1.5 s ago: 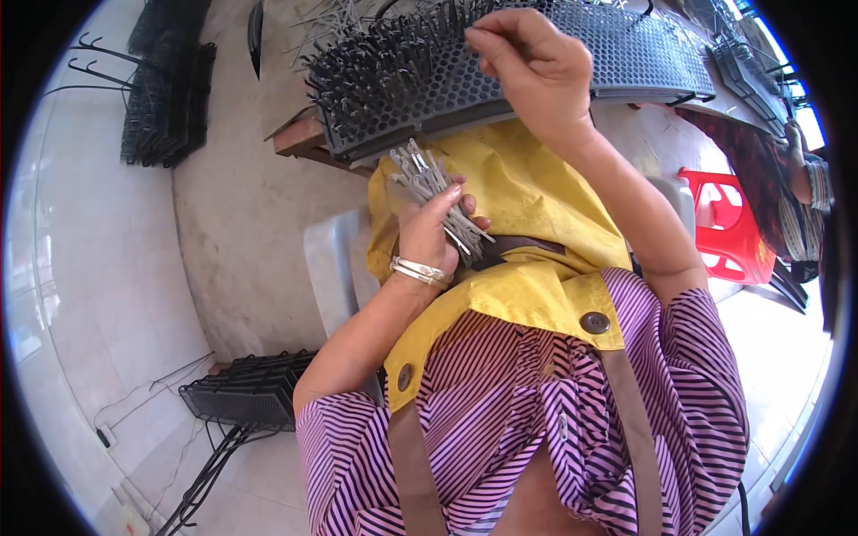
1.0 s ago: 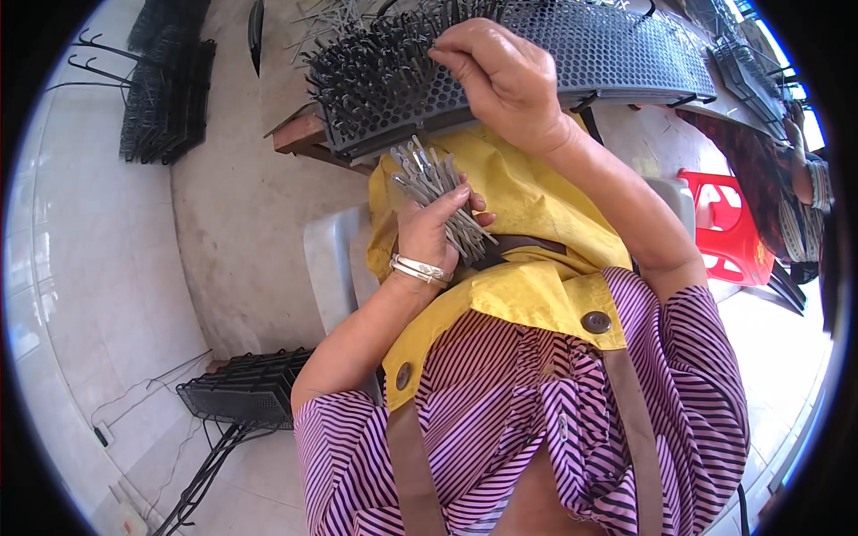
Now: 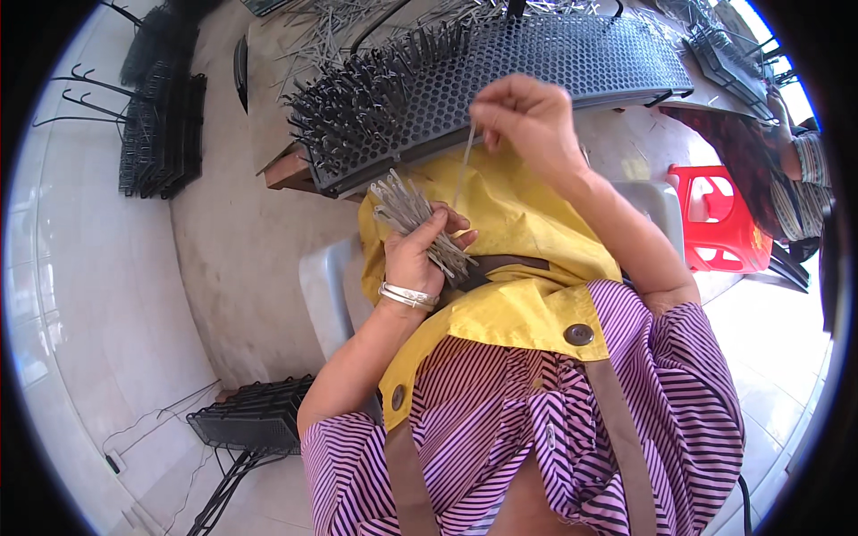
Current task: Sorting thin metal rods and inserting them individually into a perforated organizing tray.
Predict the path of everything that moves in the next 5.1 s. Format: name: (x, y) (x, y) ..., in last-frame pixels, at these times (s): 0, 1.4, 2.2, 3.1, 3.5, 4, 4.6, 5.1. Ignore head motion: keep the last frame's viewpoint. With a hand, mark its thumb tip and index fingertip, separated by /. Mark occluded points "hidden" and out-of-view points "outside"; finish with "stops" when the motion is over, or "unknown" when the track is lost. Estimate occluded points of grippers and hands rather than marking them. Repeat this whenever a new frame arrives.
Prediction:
bundle of thin metal rods: (417, 225) (422, 223) (428, 224) stops
thin metal rod: hidden hidden (473, 129) (407, 56) (407, 58) hidden hidden hidden
left hand: (440, 215)/(442, 207) (449, 216)/(446, 208) (451, 217)/(454, 216) (448, 216)/(453, 210) (448, 217)/(454, 211) (454, 215)/(464, 210) stops
right hand: (471, 118)/(470, 112) (440, 178)/(439, 165) (484, 93)/(483, 96) (416, 38)/(419, 34) (413, 55)/(417, 48) (440, 191)/(443, 180) (457, 175)/(460, 172) (453, 192)/(457, 191)

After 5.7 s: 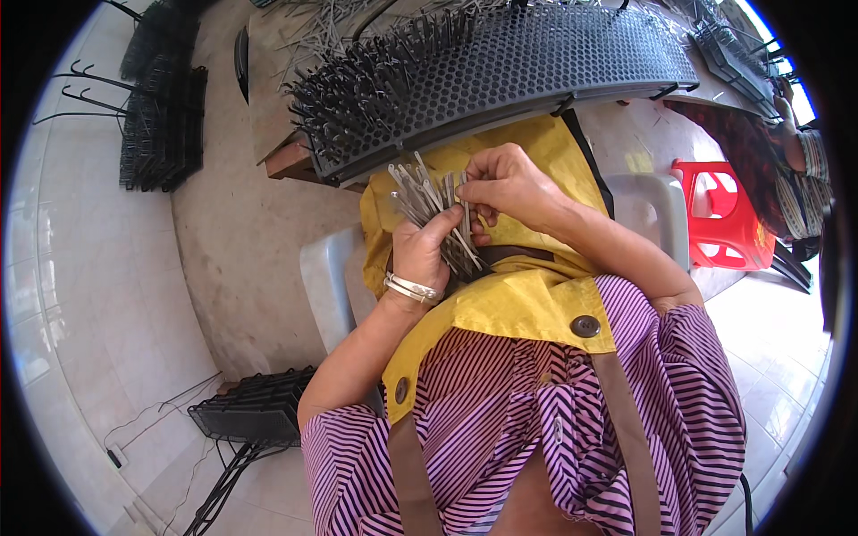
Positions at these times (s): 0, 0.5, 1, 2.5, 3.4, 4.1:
small bunch of thin metal rods: (465, 208) (468, 203) (466, 200) (462, 44) (446, 44) (416, 51)
left hand: (456, 208)/(466, 194) (458, 205)/(464, 192) (455, 206)/(465, 194) (447, 206)/(456, 211) unknown
right hand: (459, 192)/(469, 198) (466, 177)/(469, 186) (467, 178)/(472, 188) (494, 19)/(485, 19) (478, 16)/(466, 12) (423, 44)/(422, 34)

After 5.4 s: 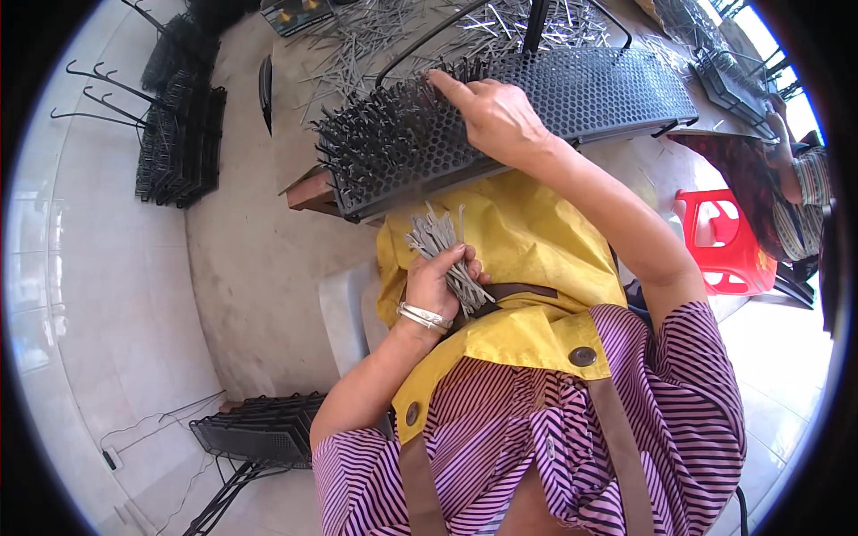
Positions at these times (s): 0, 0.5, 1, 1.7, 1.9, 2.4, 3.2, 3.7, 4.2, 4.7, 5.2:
thin metal rod: hidden hidden (487, 235) (501, 80) (484, 74) (459, 75) hidden hidden hidden hidden hidden
thin metal rod: hidden hidden hidden hidden hidden hidden hidden (479, 231) (476, 228) (499, 199) (485, 80)
right hand: (472, 112)/(434, 75) (486, 158)/(484, 127) (488, 209)/(487, 204) (518, 57)/(516, 62) (502, 53)/(502, 53) (469, 63)/(471, 56) (454, 104)/(461, 89) (479, 208)/(485, 212) (483, 212)/(486, 210) (512, 176)/(507, 164) (502, 64)/(496, 47)

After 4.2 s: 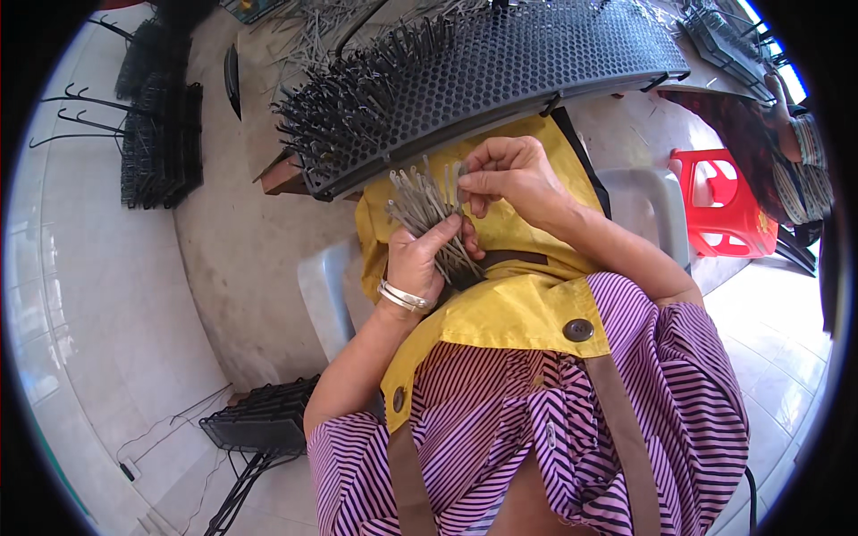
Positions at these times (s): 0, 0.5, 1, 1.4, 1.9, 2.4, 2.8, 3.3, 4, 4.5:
thin metal rod: (457, 196) (480, 163) (454, 41) (415, 41) hidden hidden hidden hidden hidden hidden
few thin metal rods: hidden hidden hidden hidden hidden hidden (464, 206) (466, 187) (434, 55) (413, 62)
right hand: (463, 178)/(466, 176) (492, 139)/(485, 126) (470, 22)/(463, 5) (435, 30)/(419, 13) (424, 45)/(400, 31) (442, 187)/(442, 171) (454, 187)/(451, 182) (475, 134)/(471, 132) (454, 21)/(453, 18) (420, 48)/(415, 39)

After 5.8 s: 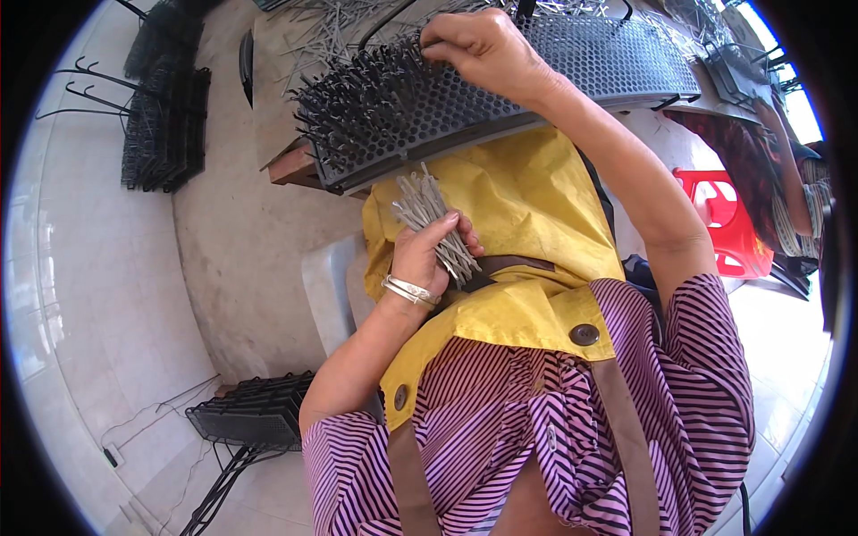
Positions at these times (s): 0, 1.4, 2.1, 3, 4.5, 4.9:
small bunch of thin metal rods: hidden hidden hidden (473, 197) (479, 69) (482, 63)
left hand: (451, 216)/(458, 218) (465, 217)/(476, 212) (473, 223)/(477, 211) (463, 213)/(471, 218) (446, 213)/(458, 217) (445, 212)/(458, 218)
right hand: (433, 53)/(429, 44) (435, 60)/(440, 53) (462, 183)/(459, 180) (478, 163)/(477, 173) (514, 34)/(506, 36) (507, 40)/(496, 36)

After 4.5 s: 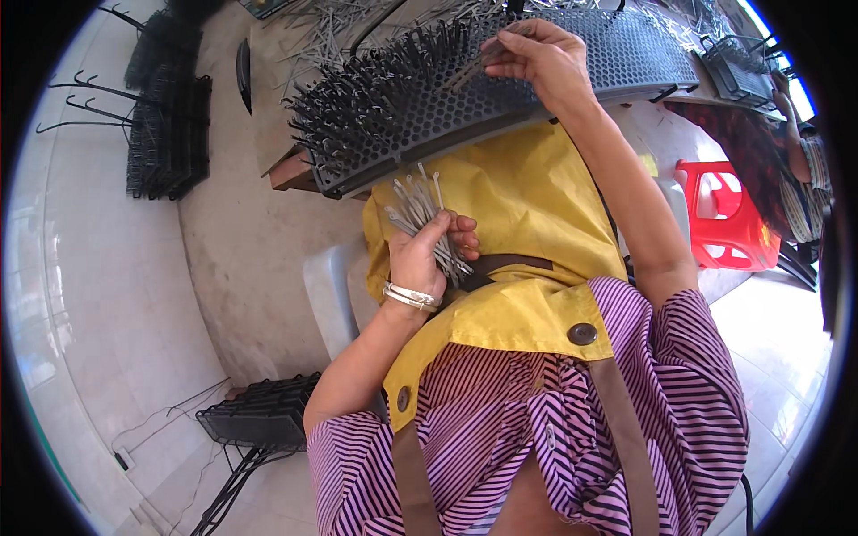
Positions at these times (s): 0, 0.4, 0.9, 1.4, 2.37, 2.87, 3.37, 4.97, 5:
small bunch of thin metal rods: (472, 68) (473, 63) (460, 65) (438, 66) (432, 70) (451, 65) (421, 77) (399, 87) (400, 84)
right hand: (505, 31)/(497, 33) (497, 38)/(486, 34) (476, 44)/(465, 36) (441, 54)/(431, 50) (433, 45)/(428, 42) (460, 44)/(452, 41) (416, 65)/(411, 56) (401, 73)/(398, 69) (402, 70)/(399, 66)

